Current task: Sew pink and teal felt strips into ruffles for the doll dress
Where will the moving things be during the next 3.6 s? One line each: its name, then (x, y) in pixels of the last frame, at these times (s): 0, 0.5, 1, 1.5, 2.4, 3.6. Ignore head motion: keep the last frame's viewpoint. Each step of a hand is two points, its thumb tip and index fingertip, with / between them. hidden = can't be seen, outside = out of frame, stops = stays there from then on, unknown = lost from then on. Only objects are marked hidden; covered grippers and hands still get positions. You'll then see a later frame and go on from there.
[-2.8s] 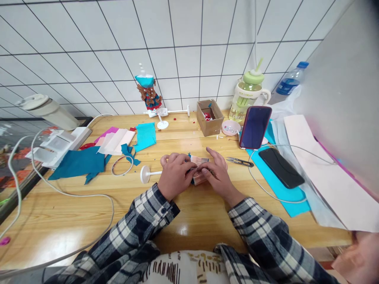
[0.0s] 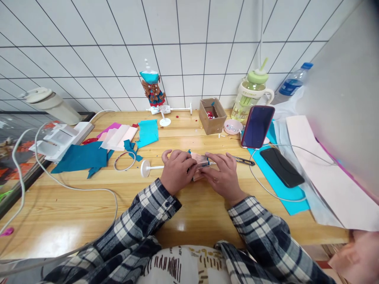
right hand: (205, 172)/(201, 171) (203, 171)/(202, 170) (203, 169)/(200, 167) (202, 169)/(200, 167) (204, 171)/(202, 162) (205, 172)/(199, 168)

